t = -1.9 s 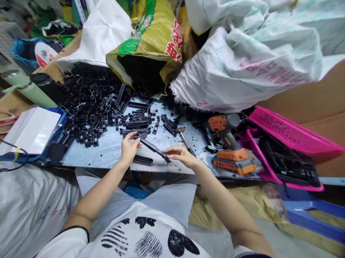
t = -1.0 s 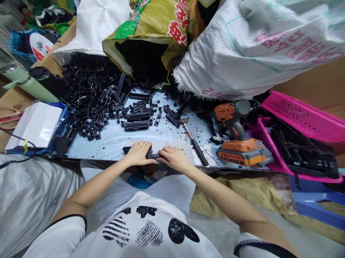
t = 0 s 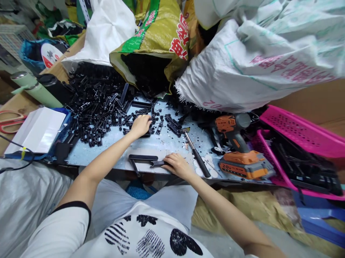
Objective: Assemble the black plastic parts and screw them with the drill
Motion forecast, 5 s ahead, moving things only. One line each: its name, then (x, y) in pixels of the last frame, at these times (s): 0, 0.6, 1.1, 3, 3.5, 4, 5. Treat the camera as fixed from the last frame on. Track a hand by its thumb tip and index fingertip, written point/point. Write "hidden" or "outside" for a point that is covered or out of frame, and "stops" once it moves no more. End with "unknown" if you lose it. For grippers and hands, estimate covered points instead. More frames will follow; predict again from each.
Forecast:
black plastic hinged base: (143, 158) (143, 158) (143, 158) hidden (134, 138) (135, 133) (135, 133)
black plastic hinged base: hidden hidden hidden hidden hidden (156, 119) (149, 148)
left hand: (152, 123)/(153, 120) (167, 116)/(168, 117) (160, 121)/(160, 121) unknown
right hand: (163, 166)/(163, 161) (171, 138)/(168, 134) (172, 117)/(170, 116) (166, 179)/(151, 163) (156, 104)/(155, 103) (157, 123)/(159, 112) (144, 147)/(140, 135)

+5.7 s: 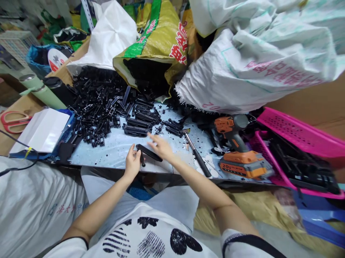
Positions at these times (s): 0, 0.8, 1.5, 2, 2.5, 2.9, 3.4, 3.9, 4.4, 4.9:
black plastic hinged base: (149, 153) (146, 154) (145, 156) (141, 159) (153, 157) stops
black plastic forked arm: hidden (159, 134) (166, 167) (168, 162) (170, 163) (177, 165) (177, 165) (177, 165) (173, 164) (173, 164)
left hand: (139, 151)/(135, 143) (155, 148)/(155, 142) (151, 158)/(152, 154) (158, 168)/(155, 156) (164, 140)/(165, 136) (162, 133)/(162, 134) (141, 149)/(140, 150) (141, 154)/(140, 156) (149, 159)/(148, 153) (161, 166)/(157, 156)
right hand: (153, 139)/(152, 130) (162, 148)/(158, 152) (167, 170)/(170, 166) (163, 165)/(165, 162) (169, 166)/(171, 162) (176, 143)/(175, 139) (165, 114)/(163, 111) (171, 141)/(168, 140) (168, 158)/(166, 159) (169, 169)/(177, 163)

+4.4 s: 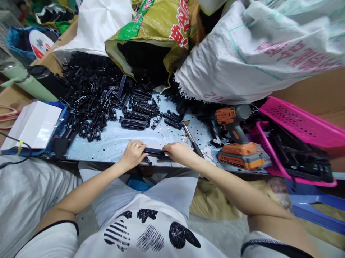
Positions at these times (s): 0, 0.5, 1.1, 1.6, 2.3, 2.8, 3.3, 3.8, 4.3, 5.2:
black plastic hinged base: (153, 151) (153, 151) (160, 198) (133, 134) (140, 136) stops
black plastic forked arm: (171, 157) (171, 157) (172, 199) hidden hidden hidden hidden hidden hidden hidden
left hand: (147, 153)/(146, 147) (159, 160)/(155, 149) (150, 208)/(163, 178) (151, 139)/(143, 119) (157, 137)/(148, 118) (156, 135)/(148, 117) (157, 135)/(149, 118) (157, 136)/(149, 119) (136, 110)/(132, 102) (136, 144)/(135, 146)
right hand: (167, 152)/(165, 153) (168, 163)/(176, 155) (168, 165)/(157, 149) (179, 150)/(183, 144) (181, 153)/(183, 151) (180, 151)/(182, 153) (181, 149)/(183, 152) (170, 145)/(169, 144) (142, 89)/(146, 86) (153, 153)/(151, 143)

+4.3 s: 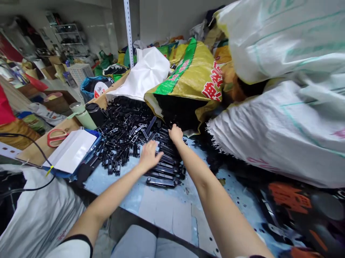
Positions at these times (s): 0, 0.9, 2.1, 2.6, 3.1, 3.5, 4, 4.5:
black plastic hinged base: hidden (170, 210) (162, 216) (154, 202) (155, 204) (155, 205) (151, 209) (161, 206)
black plastic forked arm: hidden hidden hidden (224, 190) (182, 229) (185, 229) (184, 227) (186, 223)
left hand: (161, 154)/(158, 144) (154, 198)/(152, 198) (156, 214)/(160, 197) (159, 206)/(163, 198) (167, 212)/(170, 207) (176, 232)/(172, 207) (172, 230)/(167, 210) (184, 168)/(184, 163)
right hand: (169, 130)/(173, 128) (172, 215)/(172, 198) (203, 175)/(204, 169) (215, 178)/(212, 177) (185, 236)/(187, 227) (179, 232)/(183, 226) (180, 230)/(184, 224) (186, 227)/(186, 217)

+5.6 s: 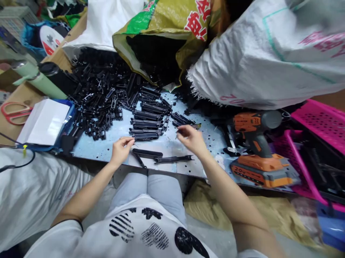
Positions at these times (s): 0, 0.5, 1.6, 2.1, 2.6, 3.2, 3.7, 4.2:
black plastic hinged base: (148, 153) (148, 155) (148, 154) (149, 195) (160, 215) (142, 146) hidden hidden
black plastic forked arm: (174, 159) (171, 160) (170, 161) (171, 200) (176, 222) hidden hidden hidden
left hand: (133, 140)/(134, 140) (133, 152)/(137, 148) (134, 156)/(135, 152) (149, 189)/(144, 182) (141, 226)/(160, 193) (155, 152)/(148, 135) (152, 159)/(148, 143) (152, 160)/(148, 145)
right hand: (178, 134)/(178, 129) (163, 155)/(161, 152) (164, 166)/(163, 151) (174, 210)/(180, 193) unknown

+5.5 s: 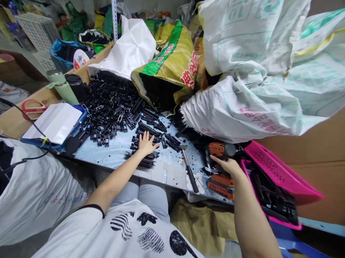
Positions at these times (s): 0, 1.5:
orange and grey cordless drill: (224, 166) (165, 117)
left hand: (160, 143)/(153, 136) (165, 149)/(159, 136)
right hand: (210, 157)/(215, 158) (157, 121)/(160, 120)

